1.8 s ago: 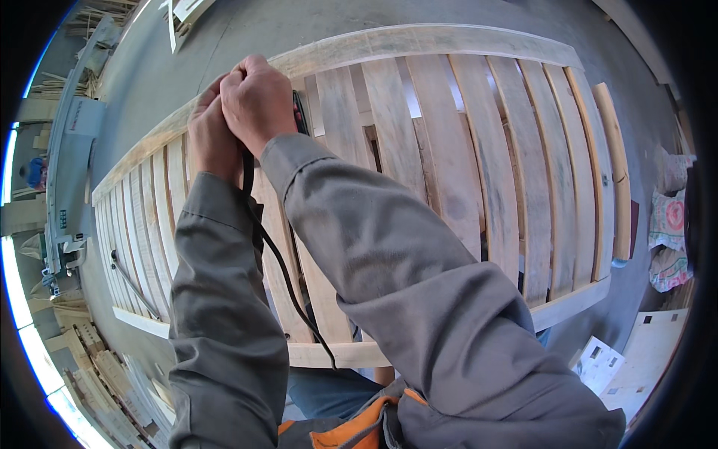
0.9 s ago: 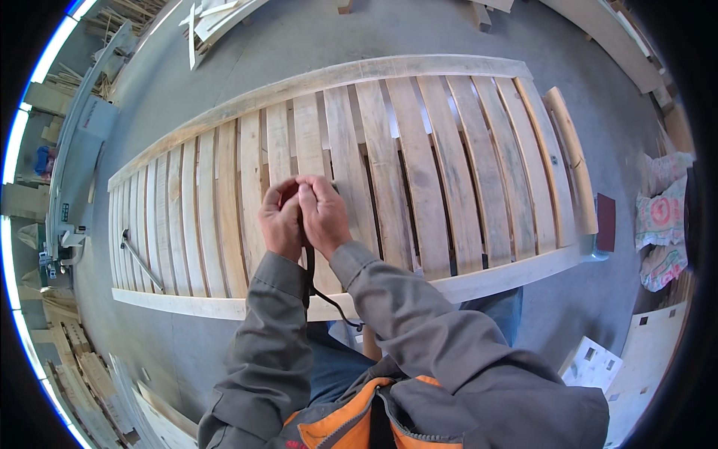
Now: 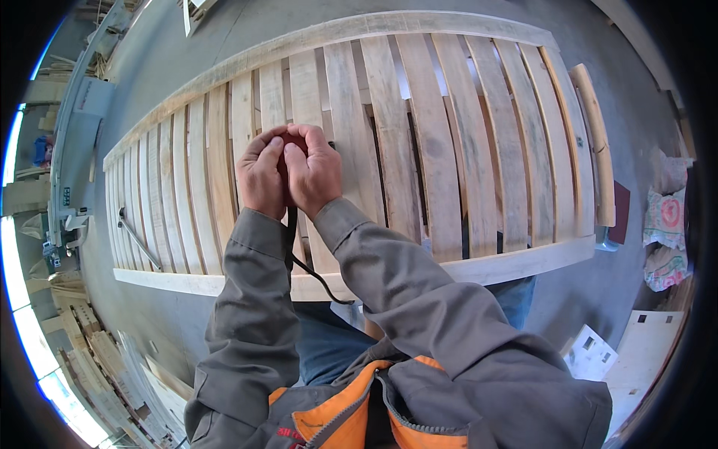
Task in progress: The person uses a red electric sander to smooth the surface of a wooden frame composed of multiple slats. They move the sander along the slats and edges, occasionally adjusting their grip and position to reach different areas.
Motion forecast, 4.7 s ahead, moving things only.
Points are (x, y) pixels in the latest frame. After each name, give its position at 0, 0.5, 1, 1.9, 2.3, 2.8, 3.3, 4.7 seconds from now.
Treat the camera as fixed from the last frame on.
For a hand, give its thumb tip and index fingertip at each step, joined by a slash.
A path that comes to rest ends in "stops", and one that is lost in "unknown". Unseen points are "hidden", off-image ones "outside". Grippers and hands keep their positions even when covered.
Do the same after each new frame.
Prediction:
red electric sander: (294, 168) (289, 138) (283, 107) (279, 91) (296, 160) (304, 240) (282, 179) (281, 67)
left hand: (273, 140)/(284, 128) (264, 109)/(274, 99) (254, 79)/(264, 71) (253, 63)/(263, 58) (277, 136)/(286, 126) (284, 219)/(293, 208) unknown
right hand: (291, 144)/(291, 130) (281, 109)/(284, 100) (273, 78)/(274, 75) (270, 61)/(274, 58) (291, 138)/(295, 123) (297, 227)/(297, 206) (275, 158)/(277, 148) (277, 33)/(279, 36)

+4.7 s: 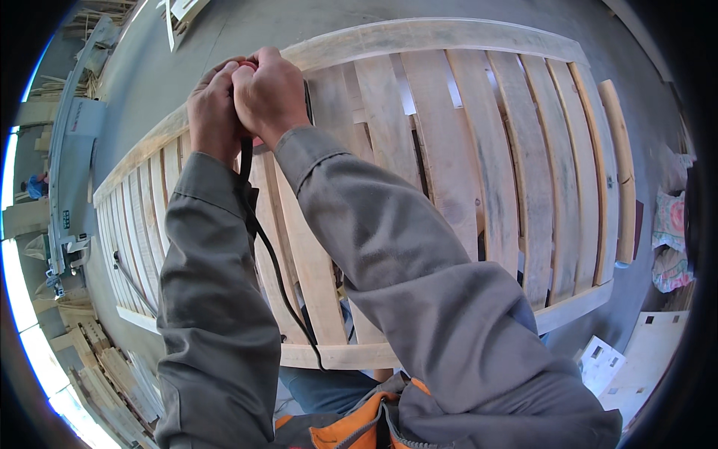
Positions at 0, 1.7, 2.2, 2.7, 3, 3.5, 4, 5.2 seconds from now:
red electric sander: (258, 108) (282, 230) (270, 177) (259, 147) (250, 129) (286, 232) (274, 197) (280, 229)
left hand: (234, 64)/(243, 58) (248, 196)/(259, 184) (233, 139)/(246, 129) (220, 106)/(234, 98) (222, 86)/(233, 79) (254, 200)/(265, 190) (237, 163)/(250, 150) (250, 195)/(261, 185)
right hand: (247, 65)/(252, 66) (267, 204)/(271, 193) (250, 142)/(258, 135) (241, 107)/(246, 106) (235, 86)/(243, 84) (271, 207)/(275, 193) (259, 165)/(265, 159) (266, 202)/(272, 189)

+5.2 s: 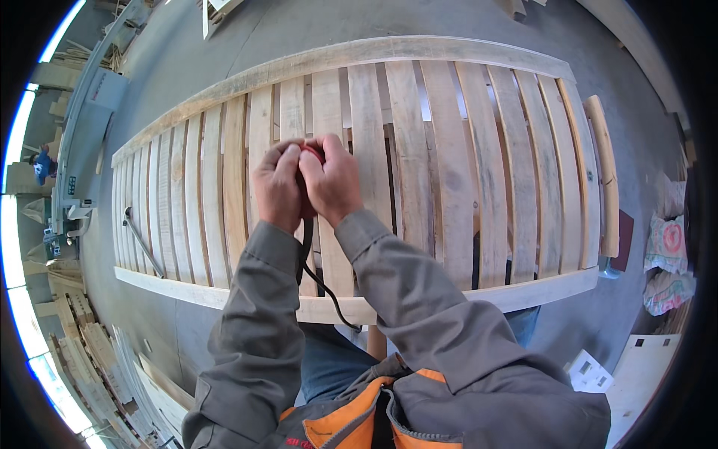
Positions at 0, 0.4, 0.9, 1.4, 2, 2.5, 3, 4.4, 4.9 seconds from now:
red electric sander: (311, 177) (314, 175) (311, 131) (297, 98) (309, 115) (299, 108) (305, 91) (306, 81) (296, 134)
left hand: (291, 146)/(301, 141) (293, 143)/(302, 138) (291, 99)/(300, 96) (279, 62)/(288, 60) (288, 82)/(296, 80) (276, 76)/(285, 73) (286, 54)/(293, 53) (290, 46)/(296, 44) (268, 100)/(276, 97)
right hand: (306, 151)/(310, 144) (310, 146)/(314, 143) (307, 102)/(310, 100) (292, 63)/(295, 66) (306, 82)/(309, 84) (295, 76)/(298, 78) (301, 55)/(304, 59) (303, 48)/(306, 52) (285, 102)/(287, 103)

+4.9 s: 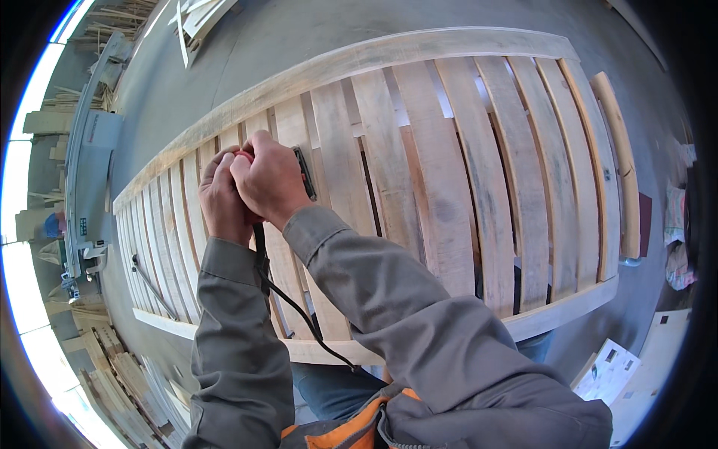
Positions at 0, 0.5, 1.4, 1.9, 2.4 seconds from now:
red electric sander: (263, 183) (252, 140) (272, 222) (264, 182) (266, 118)
left hand: (226, 153)/(235, 145) (217, 107)/(227, 101) (237, 195)/(248, 187) (234, 152)/(244, 144) (239, 82)/(249, 78)
right hand: (241, 153)/(246, 151) (231, 106)/(240, 106) (251, 197)/(259, 194) (248, 151)/(257, 148) (255, 80)/(262, 81)

